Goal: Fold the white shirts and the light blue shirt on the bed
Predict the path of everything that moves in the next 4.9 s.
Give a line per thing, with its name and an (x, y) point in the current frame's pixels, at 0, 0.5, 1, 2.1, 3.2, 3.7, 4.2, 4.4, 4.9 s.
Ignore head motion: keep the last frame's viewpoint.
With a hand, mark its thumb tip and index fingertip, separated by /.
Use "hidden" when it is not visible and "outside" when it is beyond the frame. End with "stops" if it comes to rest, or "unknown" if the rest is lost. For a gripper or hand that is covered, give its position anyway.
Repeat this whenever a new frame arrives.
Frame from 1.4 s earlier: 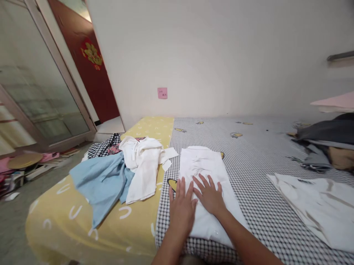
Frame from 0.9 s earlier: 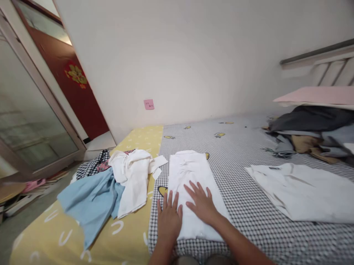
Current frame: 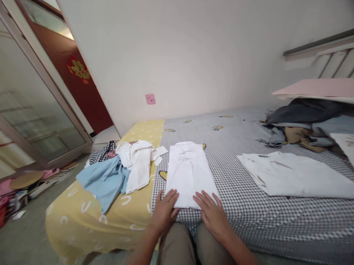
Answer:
white collared shirt with blue label: (190, 175) (190, 177) (188, 175) (196, 224) (194, 190) (193, 196) (196, 204) (194, 204) (198, 227)
left hand: (175, 208)/(180, 195) (167, 201)/(175, 193) (168, 198)/(175, 192) (157, 260)/(167, 250) (174, 185)/(176, 188) (160, 189)/(154, 186) (188, 217)/(187, 212) (182, 216)/(185, 214) (158, 205)/(164, 210)
right hand: (206, 208)/(193, 197) (219, 202)/(208, 192) (218, 197)/(209, 192) outside/(246, 261) (205, 181)/(203, 186) (211, 182)/(209, 177) (220, 183)/(223, 179) (251, 203)/(241, 203) unknown

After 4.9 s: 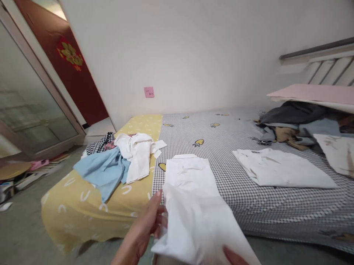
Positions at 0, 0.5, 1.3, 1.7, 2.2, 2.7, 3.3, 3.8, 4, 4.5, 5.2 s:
white collared shirt with blue label: (198, 212) (196, 214) (196, 205) (194, 200) (196, 209) (194, 209) (192, 198) (192, 173) (190, 172) stops
left hand: (162, 192)/(165, 198) (152, 231)/(154, 234) (174, 211)/(174, 214) (166, 213)/(174, 221) unknown

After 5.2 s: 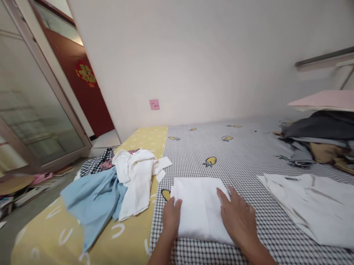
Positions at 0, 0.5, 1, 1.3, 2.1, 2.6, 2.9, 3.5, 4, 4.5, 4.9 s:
left hand: (180, 199)/(178, 199) (172, 211)/(169, 203) (169, 212)/(166, 204) (168, 215)/(164, 206) (190, 197)/(187, 186) (195, 200)/(191, 188) (194, 201)/(192, 189) (196, 200)/(192, 189) (194, 200)/(191, 188) (196, 200)/(191, 189) (175, 223)/(172, 208)
right hand: (223, 201)/(217, 188) (189, 208)/(187, 197) (188, 208)/(187, 195) (188, 209)/(187, 196) (193, 204)/(188, 190) (239, 233)/(238, 216) (203, 203)/(205, 187) (202, 183)/(205, 174) (240, 253)/(233, 230) (197, 200)/(195, 190) (199, 202)/(196, 191)

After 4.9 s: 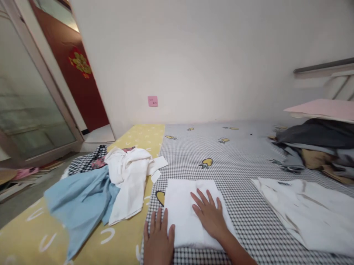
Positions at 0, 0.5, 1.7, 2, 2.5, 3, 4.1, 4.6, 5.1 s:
white collared shirt with blue label: (195, 212) (195, 212) (195, 212) (195, 212) (195, 212) (195, 212) (195, 212) (191, 196) (205, 191)
left hand: (168, 228)/(165, 212) (194, 193)/(190, 183) (157, 217)/(154, 200) (186, 211)/(193, 195) (186, 216)/(188, 201) (185, 213)/(187, 199) (162, 256)/(161, 232) (155, 257)/(159, 236) (154, 250)/(158, 232)
right hand: (194, 206)/(191, 194) (193, 206)/(190, 195) (247, 234)/(241, 218) (207, 212)/(202, 195) (197, 181)/(200, 174) (209, 203)/(208, 190) (206, 242)/(184, 217) (193, 195)/(189, 189) (204, 200)/(206, 190)

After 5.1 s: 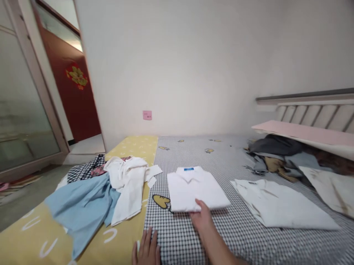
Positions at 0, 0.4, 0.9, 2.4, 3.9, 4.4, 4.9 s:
white collared shirt with blue label: (196, 190) (198, 199) (197, 203) (196, 208) stops
left hand: (153, 246)/(156, 231) (154, 245)/(156, 231) (149, 246)/(153, 239) (156, 224)/(157, 213) (191, 212)/(185, 199) (175, 202)/(170, 194) (172, 199)/(169, 191)
right hand: (195, 196)/(196, 189) (198, 206)/(199, 204) (189, 210)/(192, 210) (212, 211)/(209, 206) (195, 206)/(196, 196) unknown

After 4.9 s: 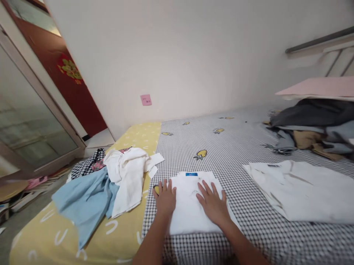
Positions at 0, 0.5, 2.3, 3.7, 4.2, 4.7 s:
left hand: (173, 190)/(171, 181) (178, 189)/(178, 176) (187, 200)/(185, 188) (196, 206)/(200, 191) (197, 210)/(200, 195) (199, 208)/(199, 194)
right hand: (198, 195)/(199, 184) (197, 193)/(198, 183) (212, 179)/(210, 172) (193, 211)/(197, 190) (195, 207)/(199, 191) (204, 181)/(205, 172)

